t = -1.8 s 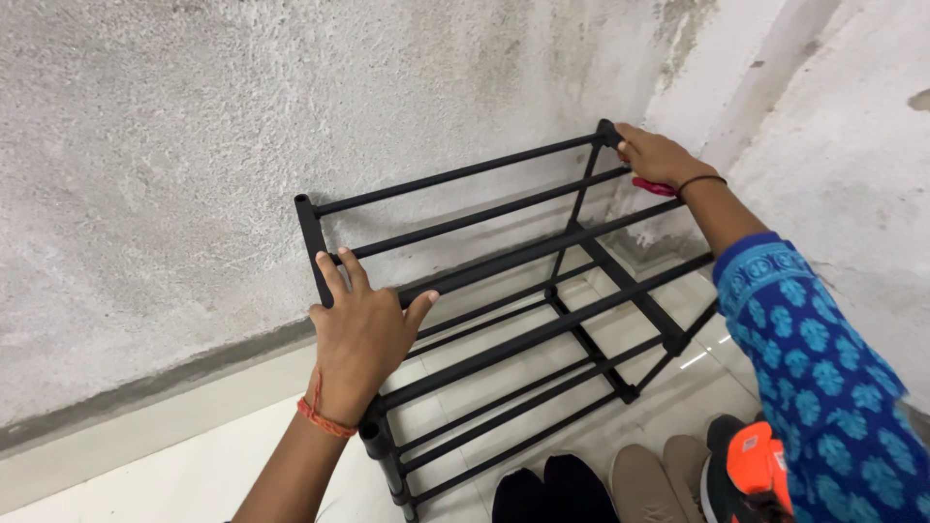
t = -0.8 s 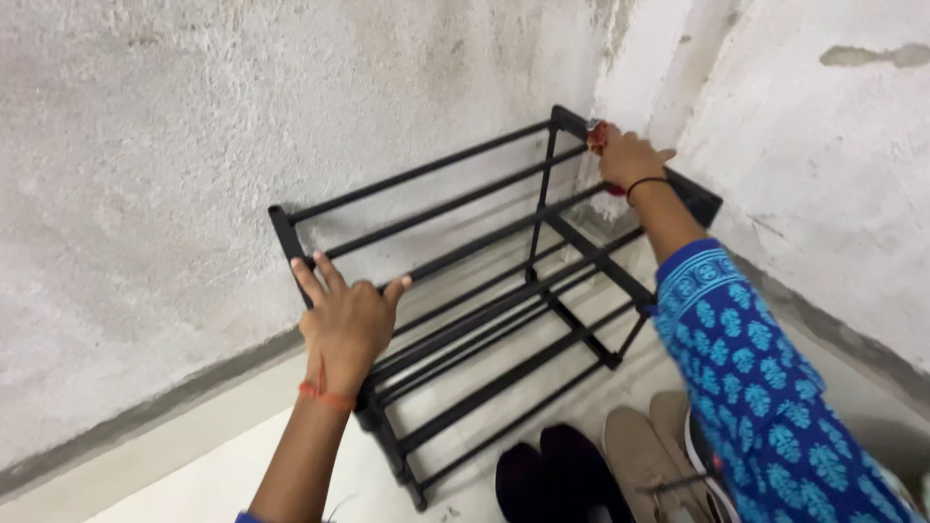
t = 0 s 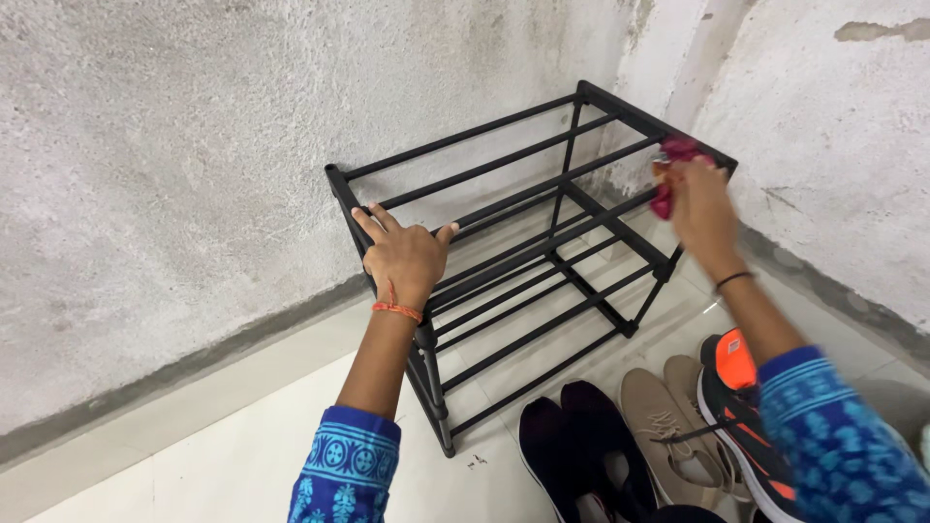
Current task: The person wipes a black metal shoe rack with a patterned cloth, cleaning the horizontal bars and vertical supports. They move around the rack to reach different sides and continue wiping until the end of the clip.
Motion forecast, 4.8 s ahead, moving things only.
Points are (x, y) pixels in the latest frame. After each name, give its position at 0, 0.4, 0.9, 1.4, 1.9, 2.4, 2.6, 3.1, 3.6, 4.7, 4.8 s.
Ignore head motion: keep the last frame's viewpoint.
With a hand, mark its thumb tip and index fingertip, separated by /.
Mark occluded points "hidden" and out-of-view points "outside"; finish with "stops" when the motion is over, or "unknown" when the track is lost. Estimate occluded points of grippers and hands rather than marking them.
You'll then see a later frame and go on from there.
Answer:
red patterned cloth: (670, 174) (491, 282) (627, 216) (664, 159) (593, 119) (578, 97) (581, 109) (652, 143) (679, 161) (374, 253) (361, 233)
left hand: (459, 228)/(416, 253) (460, 228)/(421, 241) (457, 229)/(419, 249) (454, 232)/(411, 252) (456, 234)/(410, 257) (457, 233)/(414, 255) (457, 234)/(410, 259) (457, 235)/(410, 258) (453, 228)/(409, 239) (379, 283)/(428, 273) (376, 287)/(402, 253)
right hand: (678, 180)/(675, 167) (509, 276)/(504, 259) (648, 201)/(637, 190) (685, 138)/(688, 143) (599, 118)/(610, 104) (583, 95)/(571, 86) (590, 94)/(592, 97) (662, 124)/(666, 136) (692, 169)/(695, 165) (380, 264)/(379, 259) (368, 234)/(366, 234)

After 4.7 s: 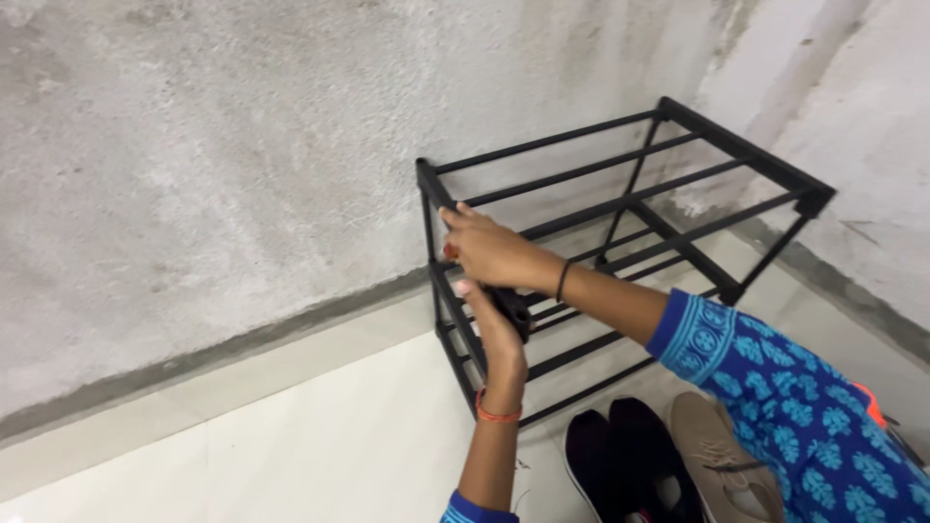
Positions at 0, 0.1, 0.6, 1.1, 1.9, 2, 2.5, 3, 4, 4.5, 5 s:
red patterned cloth: (452, 251) (439, 231) (443, 147) (417, 206) (434, 227) (441, 248) (486, 292) (564, 280) (750, 212) (530, 290) (715, 226)
left hand: (461, 281)/(502, 276) (463, 285)/(481, 254) (466, 281)/(474, 252) (468, 276)/(477, 249) (464, 290)/(481, 259) (462, 287)/(494, 270) (396, 269)/(427, 239) (492, 192)/(454, 203) (480, 224)/(433, 207) stops
right hand: (458, 263)/(456, 258) (447, 232)/(443, 232) (464, 116)/(456, 99) (424, 220)/(411, 194) (440, 228)/(421, 219) (450, 241)/(429, 232) (521, 305)/(495, 273) (609, 288)/(594, 271) (777, 221)/(769, 196) (548, 303)/(536, 283) (746, 227)/(741, 206)

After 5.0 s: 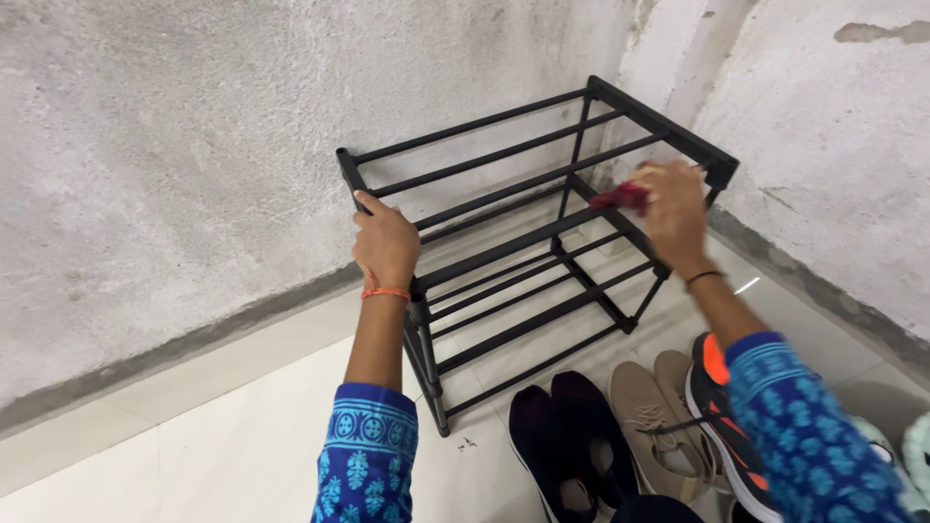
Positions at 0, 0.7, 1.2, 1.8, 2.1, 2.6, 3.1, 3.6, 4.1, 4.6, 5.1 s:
red patterned cloth: (628, 193) (561, 177) (589, 164) (617, 151) (592, 169) (436, 245) (549, 183) (616, 139) (548, 141) (388, 198) (477, 170)
left hand: (397, 208)/(354, 192) (403, 201)/(352, 189) (418, 176)/(358, 192) (415, 203)/(351, 187) (415, 206)/(352, 190) (408, 188)/(354, 190) (406, 205)/(353, 190) (409, 205)/(352, 188) (408, 205)/(351, 190) (411, 206)/(355, 189) (409, 208)/(377, 187)
right hand: (655, 193)/(651, 173) (576, 168)/(564, 161) (431, 237)/(425, 231) (632, 142)/(641, 117) (610, 166)/(613, 151) (430, 228)/(415, 215) (547, 173)/(547, 167) (632, 118)/(623, 116) (565, 130)/(568, 126) (390, 195)/(374, 181) (475, 165)/(478, 167)

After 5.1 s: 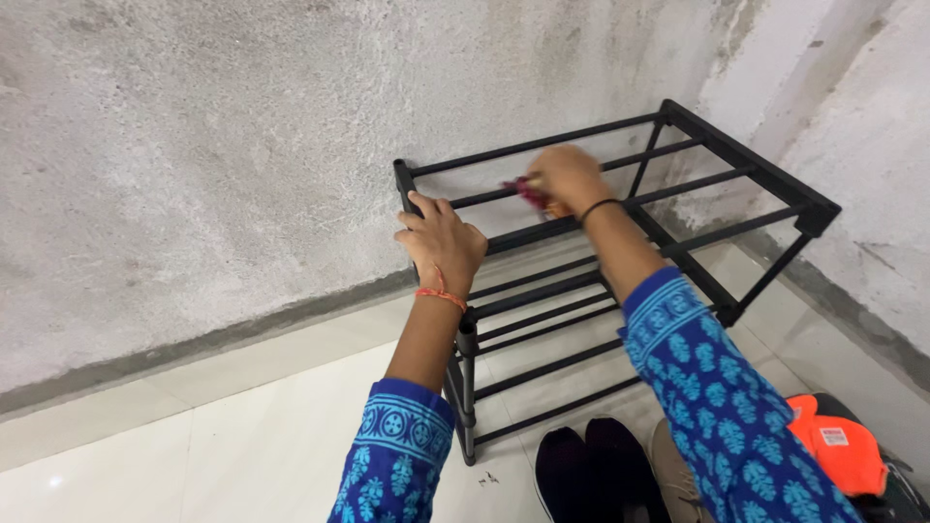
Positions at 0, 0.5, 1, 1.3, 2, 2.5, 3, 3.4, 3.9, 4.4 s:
red patterned cloth: (535, 193) (534, 146) (419, 178) (488, 166) (655, 121) (714, 154) (741, 232) (608, 276) (519, 295) (719, 224)
left hand: (461, 227)/(431, 202) (471, 222)/(436, 206) (472, 224)/(434, 198) (470, 223)/(437, 207) (471, 222)/(433, 204) (465, 216)/(431, 201) (457, 189)/(441, 189) (451, 239)/(476, 234) (491, 255)/(497, 246) (525, 284)/(509, 259)
right hand: (533, 188)/(535, 190) (549, 131)/(544, 127) (419, 179)/(403, 166) (499, 162)/(494, 158) (664, 114)/(665, 115) (740, 151)/(750, 151) (753, 240)/(745, 210) (623, 295)/(591, 253) (511, 311)/(491, 288) (742, 254)/(737, 208)

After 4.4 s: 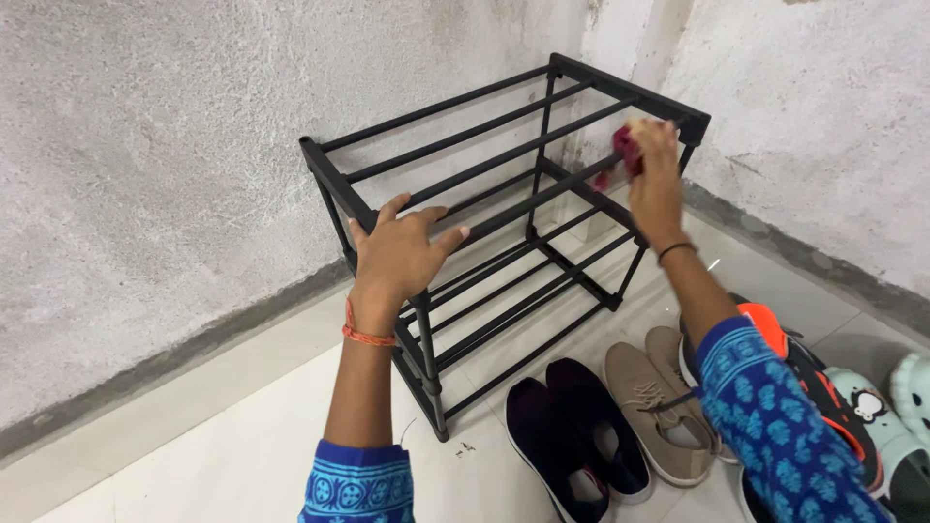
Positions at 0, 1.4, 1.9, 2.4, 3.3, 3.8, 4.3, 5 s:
red patterned cloth: (623, 151) (582, 183) (649, 149) (459, 248) (465, 341) (461, 326) (426, 327) (427, 360)
left hand: (465, 231)/(444, 215) (466, 205)/(447, 208) (457, 200)/(442, 207) (440, 200)/(429, 219) (410, 306)/(402, 297) (439, 338)/(436, 336) (396, 331)/(382, 316) (430, 370)/(390, 360)
right hand: (647, 174)/(635, 132) (581, 183)/(567, 175) (656, 156)/(641, 133) (445, 279)/(424, 265) (479, 340)/(468, 295) (462, 345)/(455, 296) (450, 328)/(452, 275) (453, 374)/(445, 344)

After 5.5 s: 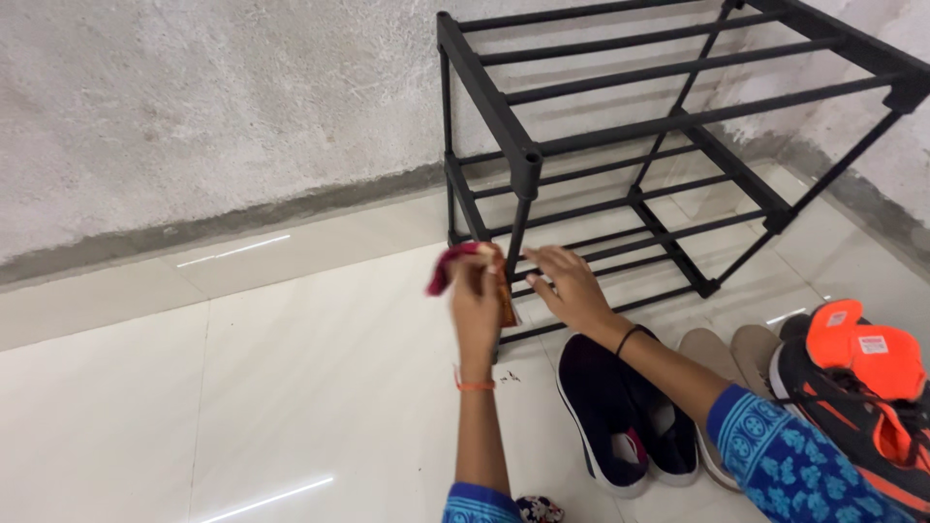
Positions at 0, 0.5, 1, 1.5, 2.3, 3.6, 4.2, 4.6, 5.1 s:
red patterned cloth: (468, 272) (485, 217) (463, 175) (458, 164) (492, 210) (466, 164) (464, 167) (491, 228) (502, 252)
left hand: (489, 269)/(484, 264) (512, 245)/(491, 215) (492, 200)/(460, 177) (487, 183)/(456, 155) (515, 238)/(486, 209) (454, 173)/(454, 171) (474, 197)/(457, 171) (493, 255)/(493, 232) (494, 276)/(507, 259)
right hand: (528, 281)/(525, 252) (524, 283)/(524, 265) (524, 283)/(525, 266) (528, 287)/(525, 271) (535, 284)/(527, 266) (537, 289)/(526, 274) (535, 289)/(524, 276) (533, 287)/(523, 269) (531, 287)/(526, 269)

